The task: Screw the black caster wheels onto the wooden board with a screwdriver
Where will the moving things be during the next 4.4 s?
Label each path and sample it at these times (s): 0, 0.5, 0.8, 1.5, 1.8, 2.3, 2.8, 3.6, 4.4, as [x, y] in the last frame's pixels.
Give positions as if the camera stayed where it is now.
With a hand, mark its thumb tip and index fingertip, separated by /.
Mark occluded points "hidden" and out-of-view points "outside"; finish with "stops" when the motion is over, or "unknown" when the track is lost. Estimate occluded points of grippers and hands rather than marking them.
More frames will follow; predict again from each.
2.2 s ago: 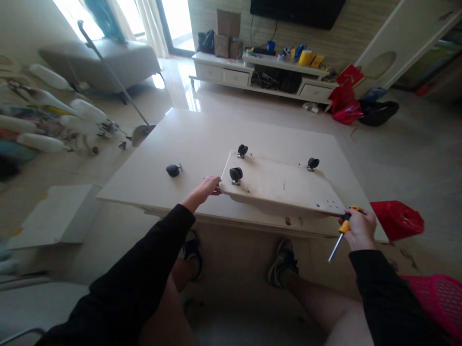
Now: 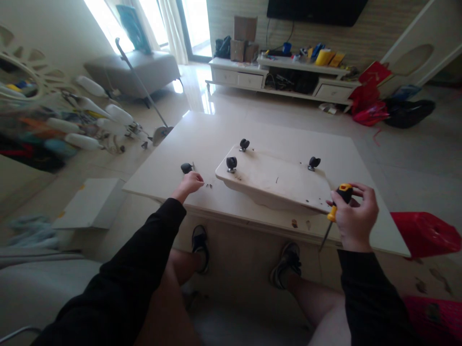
yellow and black screwdriver: [335, 209] [327, 199] [319, 195] [305, 183] [302, 184] [299, 185] [297, 182] [303, 184] [319, 183]
small dark screw: hidden hidden hidden [262, 190] [261, 192] [259, 191] [256, 188] [262, 187] [273, 182]
left hand: [203, 186]/[203, 184] [220, 171]/[218, 171] [242, 181]/[238, 180] [258, 192]/[265, 188] [257, 193]/[266, 188] [256, 192]/[264, 189] [255, 189]/[263, 184] [214, 162]/[215, 156] [194, 177]/[189, 168]
right hand: [329, 192]/[346, 184] [341, 186]/[359, 184] [336, 182]/[350, 184] [324, 175]/[339, 180] [321, 176]/[336, 180] [316, 174]/[336, 182] [316, 175]/[335, 180] [323, 176]/[341, 183] [342, 177]/[356, 186]

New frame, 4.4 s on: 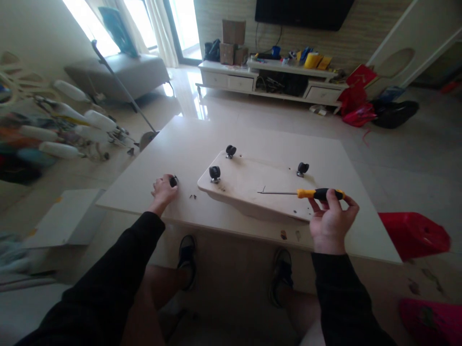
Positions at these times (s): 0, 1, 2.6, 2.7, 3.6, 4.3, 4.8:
yellow and black screwdriver: [305, 193] hidden hidden hidden [328, 204] [335, 205] [330, 204]
pale wooden board with casters: [260, 186] hidden hidden hidden [239, 176] stops
black caster wheel: [173, 181] [193, 168] [233, 175] [237, 176] [273, 193] [277, 205] [277, 206]
small dark screw: [259, 192] hidden hidden hidden [291, 188] [286, 193] [280, 191]
left hand: [177, 188]/[172, 178] [194, 165]/[192, 167] [239, 180]/[228, 170] [242, 182]/[231, 170] [272, 200]/[266, 184] [275, 213]/[272, 198] [276, 215]/[273, 199]

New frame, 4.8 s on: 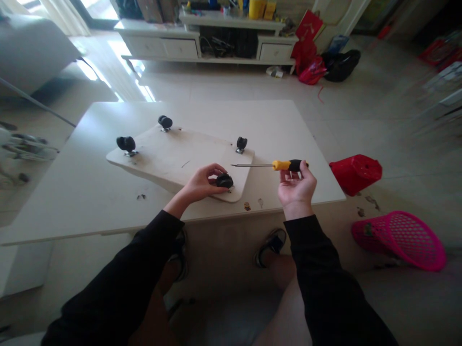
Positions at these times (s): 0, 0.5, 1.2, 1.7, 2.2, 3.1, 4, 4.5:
yellow and black screwdriver: [280, 165] [278, 165] [286, 162] [287, 164] [269, 163] [250, 162] [245, 163] [246, 163]
small dark screw: [232, 165] [230, 165] [235, 164] [239, 174] [236, 183] [232, 188] stops
right hand: [302, 161]/[300, 163] [303, 158]/[300, 163] [314, 154]/[310, 160] [315, 153]/[316, 157] [289, 148]/[300, 138] [257, 145]/[268, 128] [246, 142]/[259, 129] [246, 147]/[256, 125]

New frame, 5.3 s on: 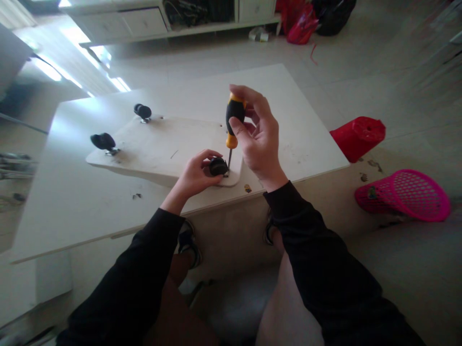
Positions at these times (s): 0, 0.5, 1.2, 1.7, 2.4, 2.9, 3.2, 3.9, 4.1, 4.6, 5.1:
yellow and black screwdriver: [232, 137] [232, 138] [232, 140] [231, 139] [232, 140] [238, 135] [261, 124] [262, 119] [262, 120] [261, 121] [258, 122]
small dark screw: hidden hidden hidden hidden hidden hidden hidden [133, 197] [133, 197] [135, 197] [147, 173]
left hand: [222, 178]/[222, 159] [223, 177]/[222, 159] [222, 178]/[222, 160] [222, 178]/[222, 160] [222, 178]/[221, 160] [223, 177]/[222, 158] [212, 169]/[213, 150] [108, 169]/[105, 166] [131, 192]/[131, 189] [142, 198]/[136, 197] [148, 174]/[150, 173]
right hand: [232, 116]/[228, 88] [225, 120]/[226, 85] [221, 122]/[228, 86] [226, 116]/[228, 87] [227, 116]/[227, 87] [245, 109]/[248, 71] [283, 93]/[306, 65] [287, 109]/[298, 114] [285, 110]/[297, 113] [284, 111]/[292, 113] [282, 112]/[290, 115]

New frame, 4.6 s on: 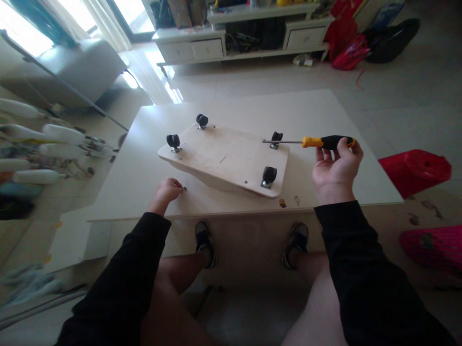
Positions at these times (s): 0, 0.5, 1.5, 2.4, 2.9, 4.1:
yellow and black screwdriver: [312, 142] [309, 142] [283, 153] [301, 146] [321, 149] [283, 150]
small dark screw: [182, 189] [200, 171] [242, 170] [254, 163] [266, 173] [256, 180]
left hand: [185, 192]/[181, 190] [200, 172]/[201, 171] [242, 173]/[246, 163] [250, 177]/[250, 174] [251, 185]/[262, 170] [249, 180]/[262, 163]
right hand: [341, 136]/[349, 139] [339, 137]/[346, 141] [305, 142]/[324, 137] [325, 140]/[354, 129] [352, 136]/[379, 125] [298, 133]/[319, 106]

